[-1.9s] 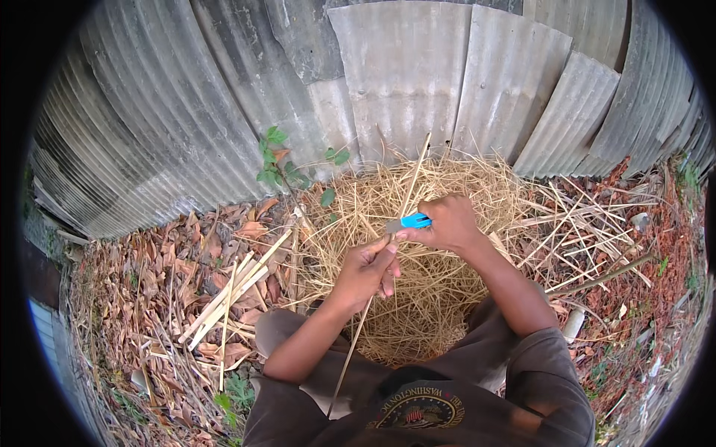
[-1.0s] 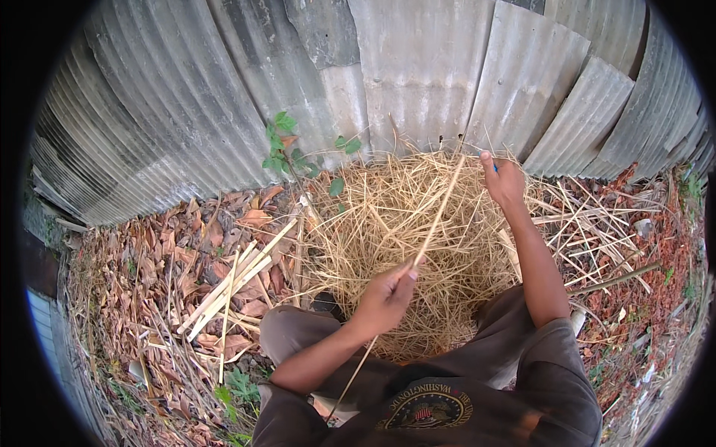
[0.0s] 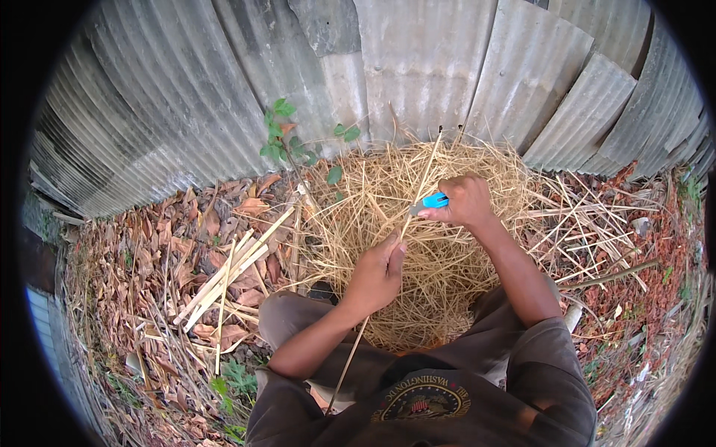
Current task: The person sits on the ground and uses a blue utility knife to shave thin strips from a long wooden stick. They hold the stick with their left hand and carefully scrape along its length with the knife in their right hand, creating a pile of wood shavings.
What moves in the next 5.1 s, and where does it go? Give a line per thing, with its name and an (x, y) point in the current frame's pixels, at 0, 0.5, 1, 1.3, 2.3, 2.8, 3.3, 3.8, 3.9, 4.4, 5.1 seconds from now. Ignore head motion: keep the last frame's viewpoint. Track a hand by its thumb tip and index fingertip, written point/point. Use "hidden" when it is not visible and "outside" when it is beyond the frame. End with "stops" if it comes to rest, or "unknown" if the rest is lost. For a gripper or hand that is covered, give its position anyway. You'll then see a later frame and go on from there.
blue utility knife: (435, 201) (451, 174) (458, 182) (426, 220) (448, 192) (485, 150) (430, 213) (432, 195) (436, 186) (458, 165) (448, 217)
long flat wooden stick: (390, 259) (398, 263) (390, 263) (390, 265) (399, 274) (416, 295) (389, 262) (395, 268) (396, 269) (410, 287) (408, 281)
left hand: (403, 245)/(408, 228) (413, 260)/(417, 243) (391, 244)/(406, 250) (391, 244)/(399, 262) (400, 261)/(404, 281) (412, 274)/(414, 297) (391, 256)/(400, 271) (397, 257)/(403, 273) (402, 259)/(406, 275) (417, 271)/(421, 288) (419, 253)/(427, 260)
right hand: (417, 216)/(452, 202) (439, 176)/(467, 174) (443, 189)/(468, 194) (413, 231)/(446, 220) (428, 205)/(460, 207) (467, 142)/(485, 167) (412, 227)/(447, 220) (412, 207)/(450, 202) (418, 197)/(450, 193) (443, 167)/(468, 169) (432, 240)/(456, 217)

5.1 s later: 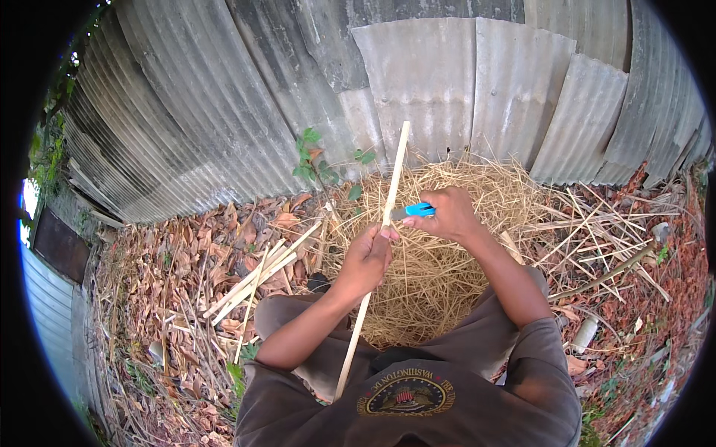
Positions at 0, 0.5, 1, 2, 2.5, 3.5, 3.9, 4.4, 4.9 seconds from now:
blue utility knife: (418, 210) (424, 205) (416, 209) (458, 165) (417, 212) (469, 167) (408, 219) (410, 216) (421, 199)
long flat wooden stick: (378, 254) (388, 242) (387, 250) (398, 269) (376, 242) (385, 256) (375, 249) (378, 252) (384, 256)
left hand: (385, 231)/(395, 239) (394, 233)/(398, 238) (392, 245)/(395, 249) (402, 267)/(405, 275) (380, 239)/(390, 231) (388, 261)/(395, 249) (381, 252)/(385, 235) (381, 254)/(385, 239) (388, 257)/(395, 248)
right hand: (401, 225)/(429, 212) (407, 216)/(436, 209) (400, 225)/(433, 209) (445, 158)/(470, 174) (401, 221)/(430, 215) (448, 160)/(471, 183) (390, 233)/(423, 224) (393, 232)/(429, 216) (404, 209)/(436, 203)

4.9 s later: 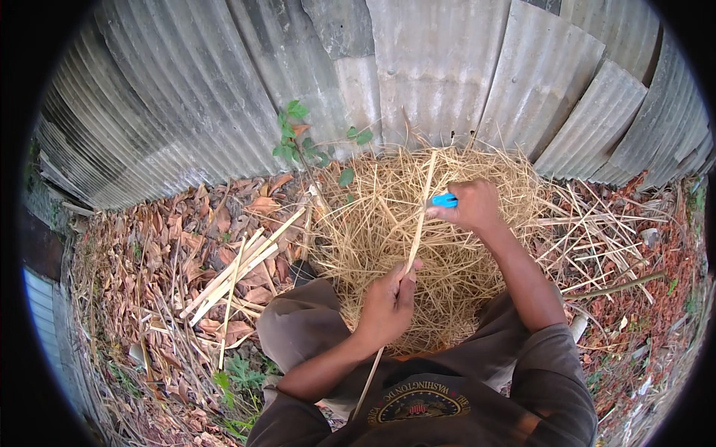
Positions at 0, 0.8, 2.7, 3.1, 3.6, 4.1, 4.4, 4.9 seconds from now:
blue utility knife: (444, 201) (448, 222) (527, 155) (434, 230) (441, 202) (442, 203) (495, 154) (434, 236)
long flat wooden stick: (406, 276) (408, 270) (421, 293) (396, 271) (396, 276) (397, 280) (424, 308) (394, 275)
left hand: (412, 279)/(420, 266) (415, 274)/(419, 258) (425, 296)/(430, 276) (405, 269)/(412, 254) (401, 277)/(398, 257) (401, 281)/(400, 265) (420, 305)/(425, 287) (399, 279)/(409, 262)
right hand: (426, 213)/(460, 206) (425, 235)/(457, 226) (509, 142)/(521, 171) (415, 246)/(451, 232) (418, 220)/(455, 211) (424, 217)/(458, 204) (472, 153)/(492, 174) (418, 243)/(449, 230)

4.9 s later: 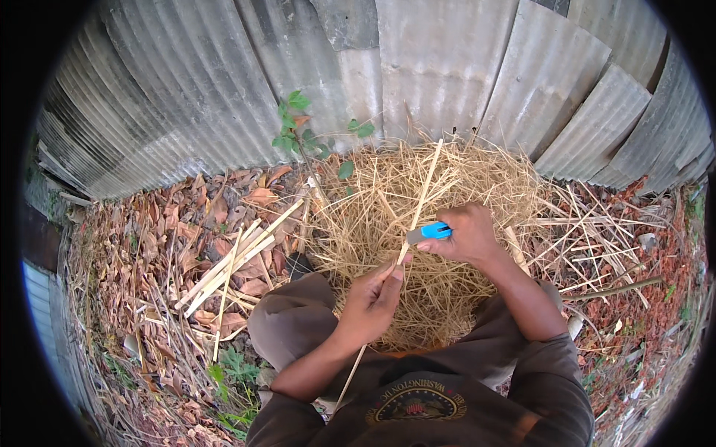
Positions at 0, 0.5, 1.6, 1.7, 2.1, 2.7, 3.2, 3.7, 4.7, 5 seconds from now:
blue utility knife: (435, 231) (428, 220) (468, 178) (442, 217) (430, 220) (498, 149) (423, 223) (434, 198) (431, 213) (423, 213)
long flat wooden stick: (395, 270) (395, 270) (396, 271) (401, 270) (401, 272) (437, 322) (389, 266) (400, 273) (392, 264) (387, 263)
left hand: (400, 274)/(410, 257) (401, 273)/(411, 262) (397, 274)/(404, 255) (400, 274)/(402, 248) (403, 277)/(403, 243) (431, 325)/(441, 287) (394, 276)/(397, 249) (403, 286)/(401, 258) (395, 273)/(399, 249) (394, 273)/(397, 251)
right hand: (419, 238)/(450, 226) (410, 239)/(448, 221) (451, 181)/(472, 193) (424, 228)/(454, 219) (411, 240)/(448, 220) (479, 137)/(493, 164) (404, 243)/(438, 225) (409, 220)/(446, 208) (413, 225)/(443, 215) (403, 234)/(440, 217)

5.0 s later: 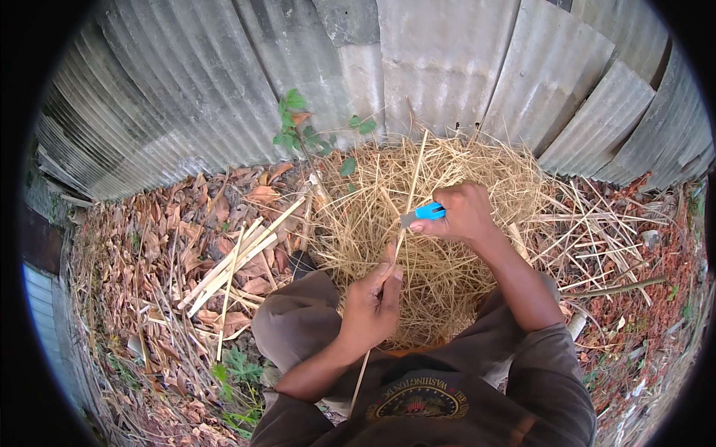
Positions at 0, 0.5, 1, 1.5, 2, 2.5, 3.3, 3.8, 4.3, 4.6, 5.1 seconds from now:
blue utility knife: (428, 212) (487, 164) (437, 210) (456, 184) (434, 212) (462, 202) (430, 219) (431, 209) (462, 167) (503, 157) (461, 185)
long flat wooden stick: (393, 264) (405, 282) (391, 269) (403, 279) (398, 275) (393, 267) (399, 273) (401, 273) (407, 283) (403, 278) (409, 276)
left hand: (399, 274)/(402, 252) (407, 293)/(409, 267) (395, 284)/(396, 251) (403, 297)/(405, 262) (403, 282)/(403, 254) (397, 274)/(399, 244) (401, 277)/(408, 252) (405, 275)/(411, 251) (417, 285)/(425, 260) (408, 285)/(413, 258) (411, 288)/(414, 261)
right hand: (408, 234)/(445, 216) (468, 149)/(482, 181) (414, 229)/(454, 221) (433, 194)/(467, 197) (418, 224)/(455, 209) (447, 206)/(473, 210) (411, 241)/(447, 220) (419, 223)/(455, 205) (456, 163)/(482, 173) (485, 151)/(502, 177) (434, 208)/(467, 207)

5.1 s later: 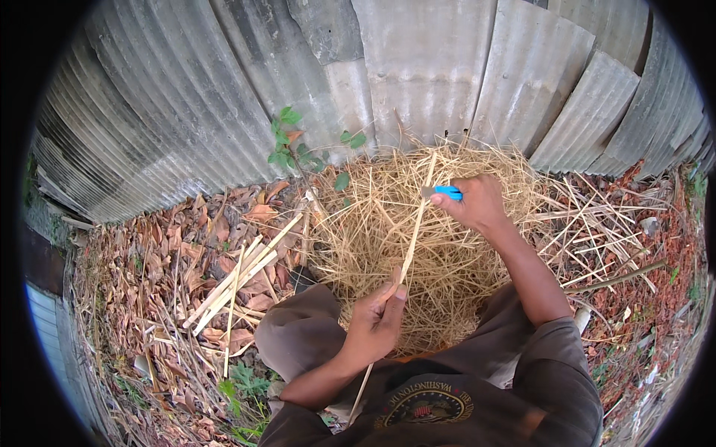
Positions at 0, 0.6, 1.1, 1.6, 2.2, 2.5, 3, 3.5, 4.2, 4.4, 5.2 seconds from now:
blue utility knife: (447, 192) (423, 222) (465, 181) (442, 190) (425, 219) (494, 153) (424, 233) (424, 239) (491, 151) (468, 176) (438, 191)
long flat wooden stick: (401, 283) (393, 282) (388, 281) (405, 290) (396, 287) (438, 326) (392, 277) (398, 283) (428, 318) (390, 282) (403, 291)
left hand: (403, 294)/(405, 268) (397, 289)/(398, 263) (390, 286)/(397, 261) (403, 296)/(414, 273) (398, 291)/(407, 268) (430, 330)/(447, 308) (389, 281)/(398, 295) (394, 287)/(402, 305) (419, 313)/(422, 329) (393, 292)/(402, 299) (403, 295)/(409, 305)
right hand: (422, 216)/(456, 213) (409, 235)/(444, 218) (448, 183)/(471, 200) (425, 199)/(456, 206) (410, 234)/(442, 217) (472, 141)/(487, 171) (405, 258)/(438, 236) (404, 263)/(440, 239) (465, 146)/(487, 171) (453, 179)/(473, 195) (415, 218)/(450, 205)

